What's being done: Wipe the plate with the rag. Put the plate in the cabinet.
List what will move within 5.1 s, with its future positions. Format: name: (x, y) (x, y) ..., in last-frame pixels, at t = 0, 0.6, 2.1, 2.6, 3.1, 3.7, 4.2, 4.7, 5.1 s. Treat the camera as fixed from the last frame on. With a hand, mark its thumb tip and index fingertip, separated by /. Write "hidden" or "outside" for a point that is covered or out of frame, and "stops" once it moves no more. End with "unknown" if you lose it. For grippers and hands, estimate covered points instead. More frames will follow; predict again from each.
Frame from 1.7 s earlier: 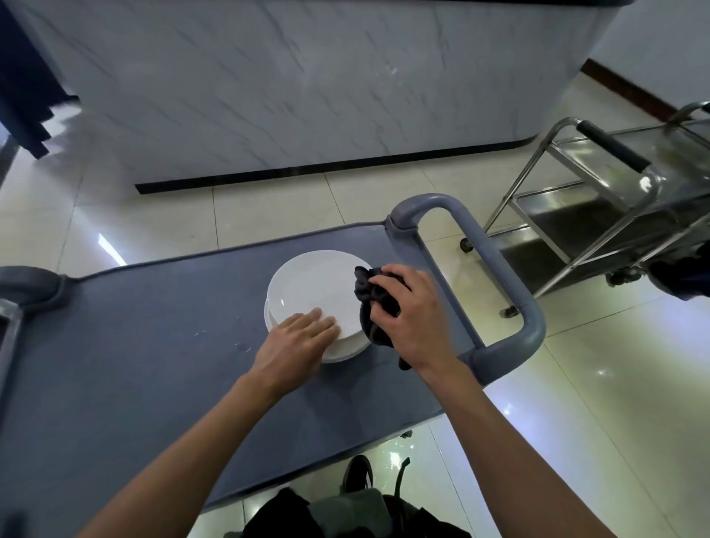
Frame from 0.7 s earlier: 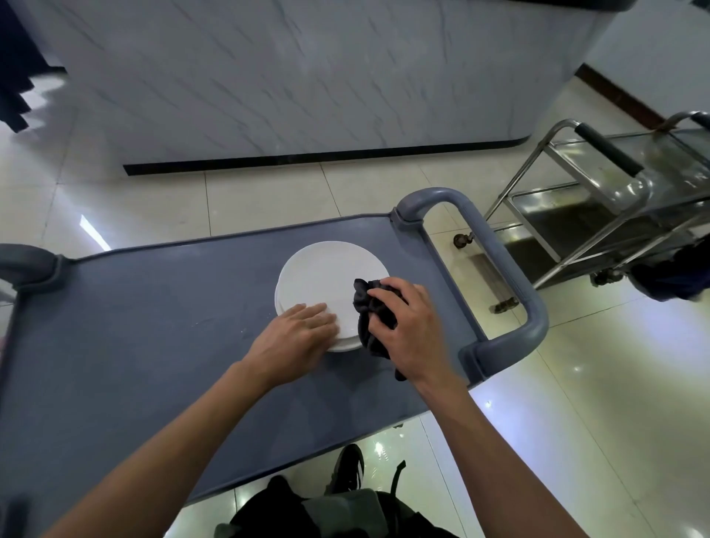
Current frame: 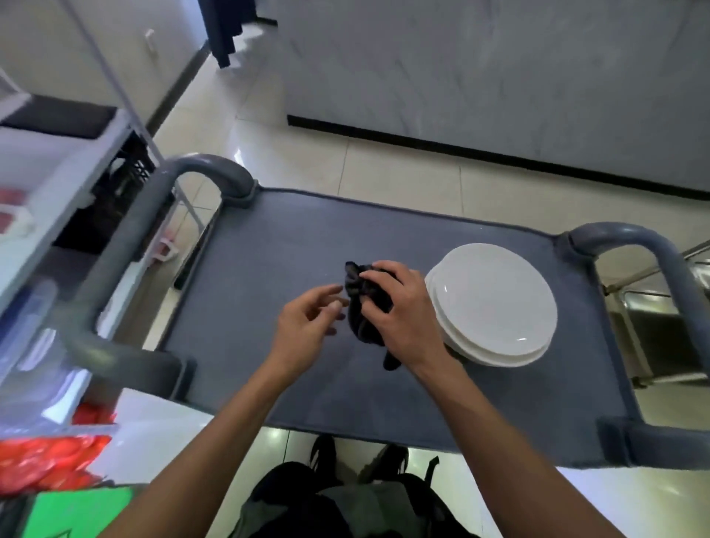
black and yellow rag: (367, 306) (296, 313) (304, 311) stops
small stack of white plates: (494, 301) (494, 301) (487, 297) (488, 298) (487, 300) (490, 300) (504, 293) (517, 292) (534, 299)
left hand: (335, 305)/(339, 290) (281, 311)/(274, 283) (452, 289)/(451, 270) (451, 298)/(453, 270) (454, 301)/(450, 269) (455, 306)/(454, 266) (468, 303)/(467, 258) (483, 295)/(472, 234) (501, 299)/(491, 240)
right hand: (366, 299)/(365, 275) (294, 297)/(292, 281) (523, 319)/(550, 293) (517, 320)/(539, 294) (517, 323)/(542, 292) (520, 326)/(549, 292) (539, 314)/(573, 279) (545, 314)/(587, 281) (559, 321)/(609, 291)

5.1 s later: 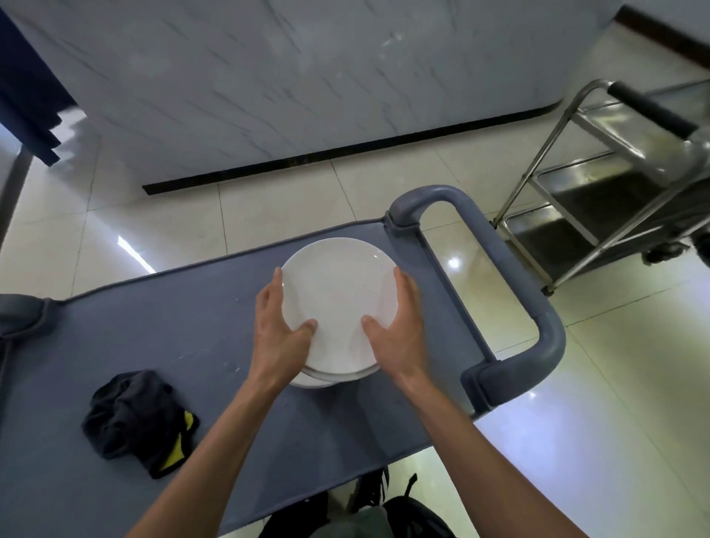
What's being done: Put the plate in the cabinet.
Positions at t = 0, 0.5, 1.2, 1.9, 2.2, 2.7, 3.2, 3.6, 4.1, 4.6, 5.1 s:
small stack of white plates: (338, 306) (407, 331) outside outside hidden hidden hidden hidden hidden hidden hidden
left hand: (310, 320)/(275, 268) (374, 331)/(363, 271) outside outside unknown
right hand: (366, 317)/(397, 269) (433, 349)/(493, 318) outside unknown

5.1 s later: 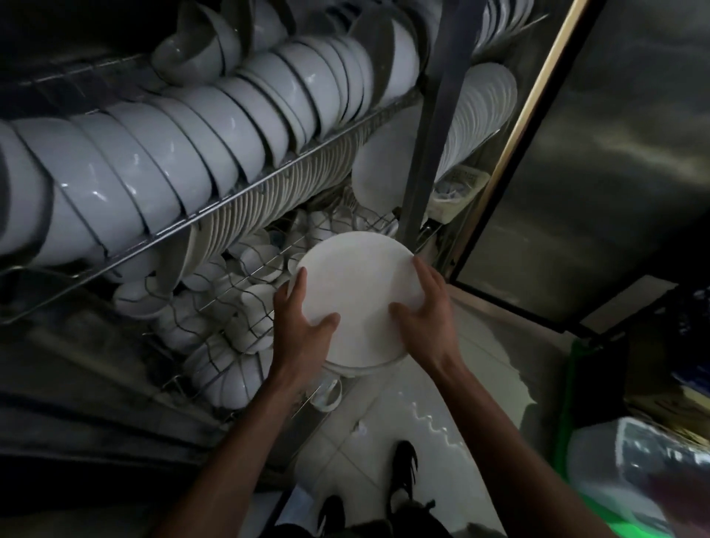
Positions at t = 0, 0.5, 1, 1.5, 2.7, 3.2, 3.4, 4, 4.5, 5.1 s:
small stack of white plates: (358, 300) (331, 272) (316, 266) (321, 247) (332, 227) (326, 230) (322, 233) (316, 230) (320, 219) (328, 213)
left hand: (333, 316)/(299, 266) (323, 273)/(285, 248) (307, 261)/(270, 243) (318, 229)/(308, 223) (358, 219)/(341, 198) (351, 228)/(338, 205) (350, 230)/(337, 211) (348, 241)/(340, 226) (351, 239)/(339, 230) (302, 312)/(279, 299)
right hand: (394, 305)/(417, 256) (373, 244)/(391, 205) (349, 228)/(357, 200) (352, 210)/(361, 177) (364, 184)/(363, 147) (363, 195)/(363, 148) (359, 202)/(364, 152) (360, 199)/(374, 163) (359, 203)/(347, 181) (314, 288)/(287, 282)

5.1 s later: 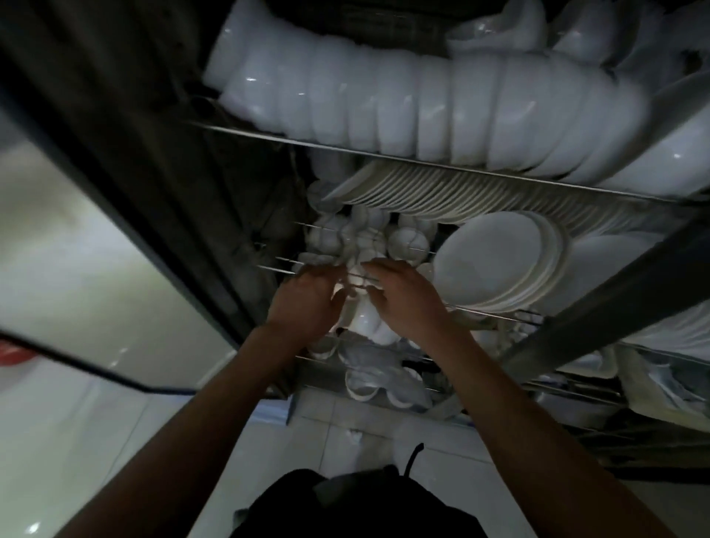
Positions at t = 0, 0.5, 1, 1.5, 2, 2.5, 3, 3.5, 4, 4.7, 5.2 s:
left hand: (345, 290)/(346, 266) (142, 349)/(141, 316) outside outside outside outside unknown
right hand: (372, 286)/(363, 262) (179, 343)/(173, 331) outside outside outside outside unknown

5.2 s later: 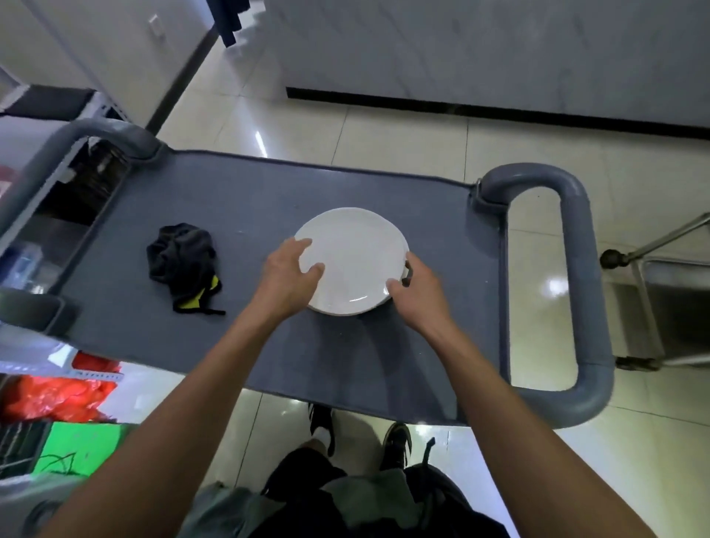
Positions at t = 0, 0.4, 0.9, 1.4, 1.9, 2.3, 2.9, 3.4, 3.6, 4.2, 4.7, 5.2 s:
small stack of white plates: (351, 260) (348, 261) (346, 262) (344, 261) (342, 263) (341, 262) (345, 248) (350, 237) (360, 243) (501, 349) outside outside
left hand: (319, 263)/(306, 240) (326, 252)/(318, 232) (313, 252)/(319, 235) (306, 248)/(314, 232) (314, 258)/(316, 231) (316, 257)/(317, 230) (298, 230)/(304, 202) (310, 224)/(304, 179) (322, 226)/(318, 180) (473, 309)/(480, 250) outside outside
right hand: (393, 283)/(390, 263) (381, 275)/(392, 250) (369, 275)/(395, 253) (365, 272)/(396, 248) (354, 267)/(386, 249) (357, 265)/(400, 238) (370, 257)/(401, 231) (371, 241)/(418, 213) (384, 248)/(429, 219) (544, 376)/(632, 375) outside unknown

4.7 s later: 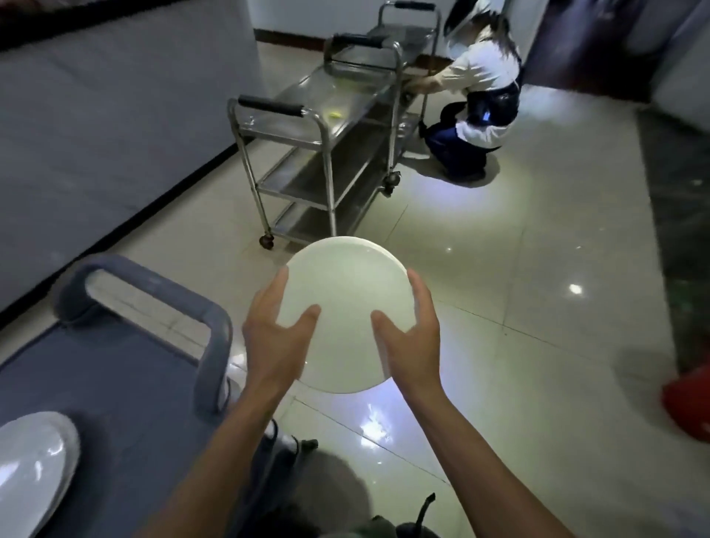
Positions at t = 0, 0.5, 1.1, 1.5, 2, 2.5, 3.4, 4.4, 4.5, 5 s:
small stack of white plates: (345, 314) (531, 307) outside outside outside hidden hidden hidden hidden hidden
left hand: (313, 304)/(282, 266) (504, 287)/(497, 246) outside outside outside unknown
right hand: (378, 312)/(408, 270) (563, 318)/(616, 296) outside outside unknown

